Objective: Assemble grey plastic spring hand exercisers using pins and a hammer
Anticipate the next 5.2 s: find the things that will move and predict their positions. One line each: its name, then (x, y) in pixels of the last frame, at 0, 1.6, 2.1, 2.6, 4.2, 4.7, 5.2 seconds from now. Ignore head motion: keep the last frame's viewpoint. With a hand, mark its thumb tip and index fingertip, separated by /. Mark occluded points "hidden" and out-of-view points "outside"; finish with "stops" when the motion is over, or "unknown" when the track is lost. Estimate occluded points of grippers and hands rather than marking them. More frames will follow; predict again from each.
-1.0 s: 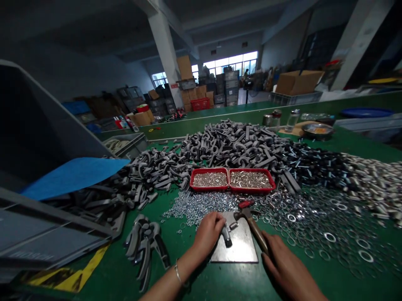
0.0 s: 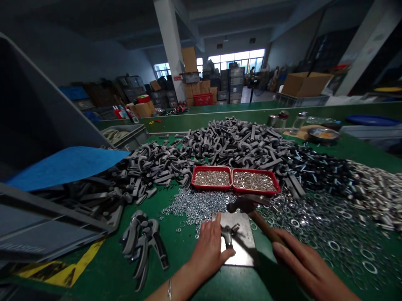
grey exerciser handle with spring: (226, 237) hidden hidden hidden (234, 268) (221, 240) (221, 240)
grey hooked exerciser handle: hidden hidden hidden (210, 147) (230, 256) (233, 244) (233, 244)

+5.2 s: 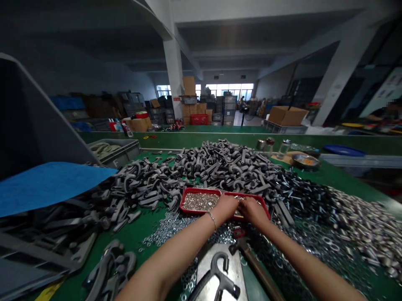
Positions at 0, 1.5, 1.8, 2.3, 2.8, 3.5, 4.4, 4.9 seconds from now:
wooden-handled hammer: (256, 268) (256, 268) (256, 268) (258, 267) (255, 279) (274, 289) (266, 294) (266, 294)
grey exerciser handle with spring: (207, 279) (227, 282) (226, 283) (221, 286) (225, 287) (216, 285) (214, 282) (214, 282)
grey hooked exerciser handle: (222, 281) (217, 268) (215, 268) (214, 268) (217, 267) (230, 282) (229, 278) (229, 278)
left hand: (243, 210)/(242, 204) outside/(225, 274) outside/(225, 272) (216, 300)/(221, 271) (217, 297)/(224, 270) (212, 276)/(211, 245) (211, 235)/(211, 228) unknown
right hand: (238, 208)/(240, 207) (232, 254)/(235, 262) (230, 253)/(233, 261) (241, 261)/(243, 255) (252, 279)/(250, 280) (262, 262)/(269, 270) (242, 235)/(246, 234) (212, 206)/(214, 206)

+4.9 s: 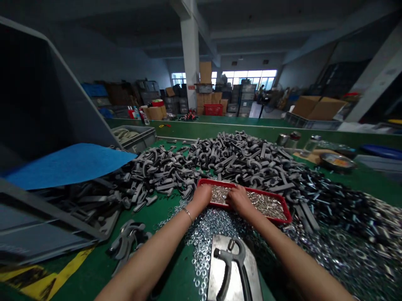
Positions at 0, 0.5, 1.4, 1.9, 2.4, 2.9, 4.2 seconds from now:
wooden-handled hammer: (288, 297) (288, 297) (288, 297) (288, 297) (288, 297) (288, 297) outside
right hand: (227, 198)/(229, 198) (226, 198)/(227, 193) (224, 195)/(225, 192) (263, 274)/(264, 281) (251, 263)/(251, 262) (234, 256)/(233, 260) outside/(296, 300)

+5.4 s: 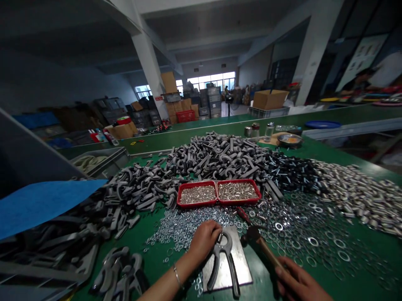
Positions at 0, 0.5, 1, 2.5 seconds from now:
wooden-handled hammer: (270, 255) (272, 257) (273, 258) (245, 237)
left hand: (220, 228)/(222, 233) (221, 230)/(223, 235) (222, 231)/(223, 235) (209, 280)/(215, 277)
right hand: (273, 265)/(271, 268) (273, 265)/(271, 273) (275, 266)/(272, 274) (247, 239)/(251, 248)

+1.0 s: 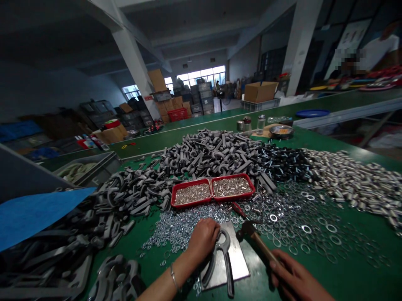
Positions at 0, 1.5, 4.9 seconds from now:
wooden-handled hammer: (266, 252) (239, 233) hidden
left hand: (218, 228)/(219, 232) (207, 278)/(212, 275) unknown
right hand: (269, 259)/(267, 266) (241, 235)/(245, 243) unknown

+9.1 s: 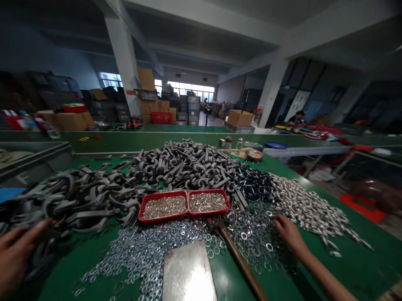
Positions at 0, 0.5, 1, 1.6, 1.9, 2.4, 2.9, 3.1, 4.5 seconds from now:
grey slotted exerciser handle: hidden outside outside outside outside (167, 293) outside outside (174, 279)
steel coil spring: hidden hidden hidden outside (191, 296) (186, 291) (168, 291) (158, 274) (162, 265)

